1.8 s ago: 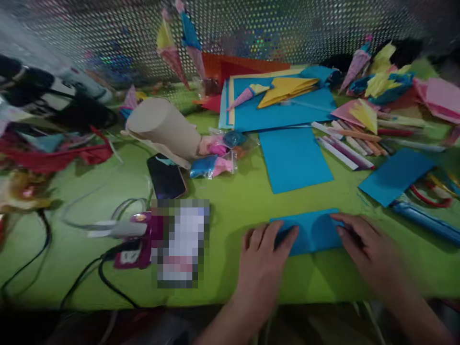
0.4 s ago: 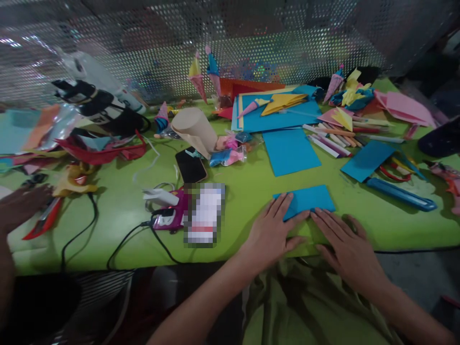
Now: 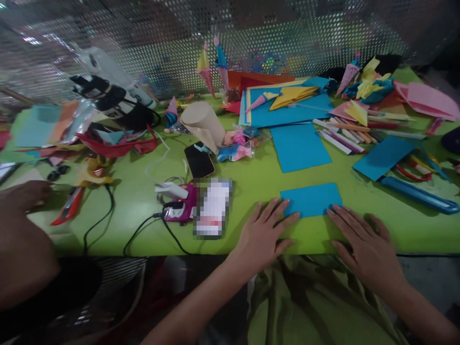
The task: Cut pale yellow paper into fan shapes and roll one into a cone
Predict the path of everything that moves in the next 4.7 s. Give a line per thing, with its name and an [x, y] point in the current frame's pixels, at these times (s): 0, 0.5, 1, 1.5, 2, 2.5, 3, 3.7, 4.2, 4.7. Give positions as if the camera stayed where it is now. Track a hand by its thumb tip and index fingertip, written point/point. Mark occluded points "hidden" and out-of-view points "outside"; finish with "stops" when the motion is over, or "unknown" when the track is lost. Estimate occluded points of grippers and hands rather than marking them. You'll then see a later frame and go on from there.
creased blue paper sheet: [311, 200] [309, 201] [290, 180] [292, 183] [298, 186] [306, 193] [326, 215] [323, 201] [319, 200] [318, 201]
left hand: [293, 240]/[299, 214] [285, 240]/[291, 216] [276, 215]/[282, 198] [280, 201]/[276, 179] [277, 202]/[291, 182] [297, 226]/[308, 207] [307, 246]/[313, 215] [295, 209]/[290, 217] [292, 207]/[293, 200] [293, 206]/[294, 202]
right hand: [333, 239]/[328, 212] [339, 239]/[340, 209] [289, 294]/[268, 270] [302, 289]/[281, 274] [309, 207]/[294, 189] [321, 207]/[303, 203] [360, 224]/[349, 223] [346, 208]/[357, 216] [343, 208]/[332, 200] [345, 208]/[333, 199]

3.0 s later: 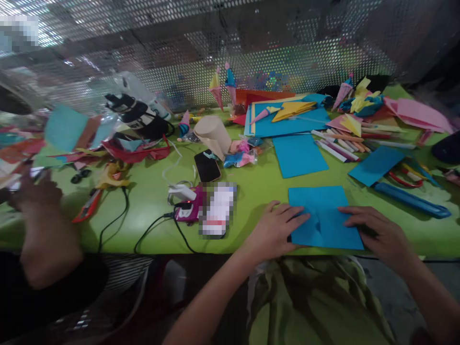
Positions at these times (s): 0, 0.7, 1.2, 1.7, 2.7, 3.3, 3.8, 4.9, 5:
creased blue paper sheet: [323, 218] [321, 204] [316, 204] stops
left hand: [305, 246]/[311, 217] [294, 211]/[290, 219] [292, 210]/[292, 203] [292, 208]/[293, 205] [291, 208]/[293, 205] [291, 208]/[293, 205] [300, 214]/[312, 206] [312, 239]/[320, 214] [310, 241]/[317, 215]
right hand: [355, 227]/[345, 226] [342, 211]/[353, 220] [339, 211]/[329, 204] [341, 212]/[330, 203] [338, 210]/[328, 202] [338, 208]/[329, 199] [338, 208]/[331, 198] [332, 245]/[327, 219] [337, 243]/[333, 217]

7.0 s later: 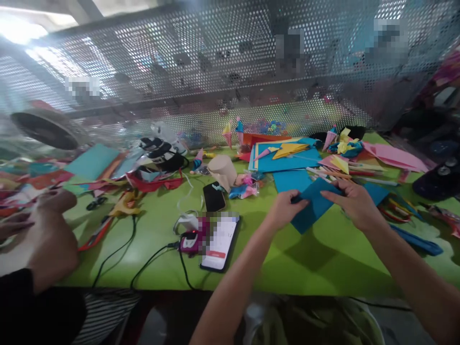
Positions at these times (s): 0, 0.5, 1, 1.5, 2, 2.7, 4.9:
left hand: [311, 201]/[295, 206] [305, 201]/[292, 206] [295, 191]/[296, 194] [301, 197]/[303, 199] [305, 205]/[308, 201] [301, 211]/[307, 210] [291, 190]/[282, 196]

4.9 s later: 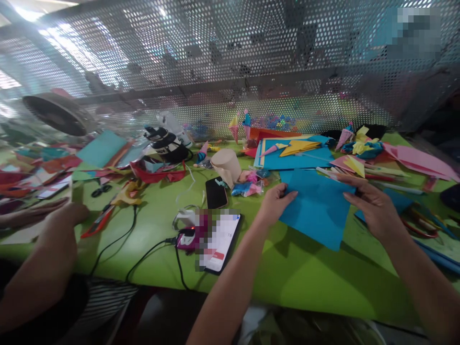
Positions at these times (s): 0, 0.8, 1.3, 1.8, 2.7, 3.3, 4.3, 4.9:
creased blue paper sheet: [316, 207] [309, 212] [313, 195] [317, 194] [321, 179] [320, 194] [314, 214] [324, 213]
left hand: [300, 191]/[289, 197] [298, 195]/[285, 199] [300, 199]/[295, 182] [297, 193]/[299, 179] [299, 192]/[290, 192] [297, 193]/[293, 179] [314, 203]/[301, 209] [316, 205]/[310, 212]
right hand: [343, 193]/[338, 180] [334, 211]/[331, 206] [341, 198]/[343, 195] [345, 196]/[347, 192] [349, 193]/[356, 189] [336, 199]/[333, 180] [326, 204]/[327, 201] [329, 201]/[326, 197]

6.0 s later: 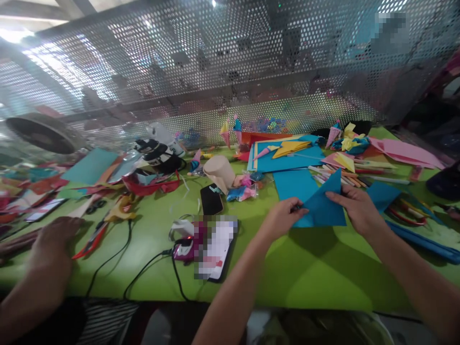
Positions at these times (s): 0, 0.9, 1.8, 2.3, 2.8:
creased blue paper sheet: [323, 205] [323, 199] [303, 192] [300, 190] [305, 187]
left hand: [309, 210]/[302, 213] [305, 203]/[300, 210] [295, 198]/[293, 203] [286, 188]/[282, 181] [313, 204]/[305, 192]

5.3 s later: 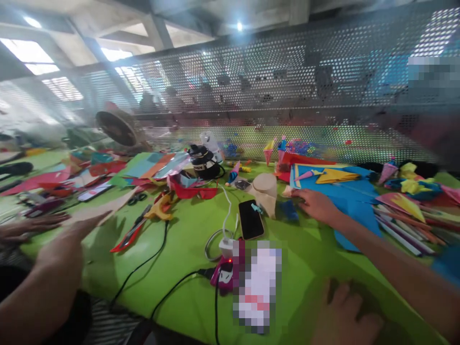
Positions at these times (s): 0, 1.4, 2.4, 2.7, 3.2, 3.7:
left hand: outside/[383, 319] outside/[383, 314] [371, 334]/[377, 324] [364, 325]/[373, 324] [365, 322]/[371, 324] [359, 319]/[370, 321]
right hand: [300, 203]/[291, 196] [323, 192]/[320, 183] [317, 188]/[315, 181] [316, 188]/[314, 180] [312, 191]/[310, 185] [315, 183]/[317, 179]

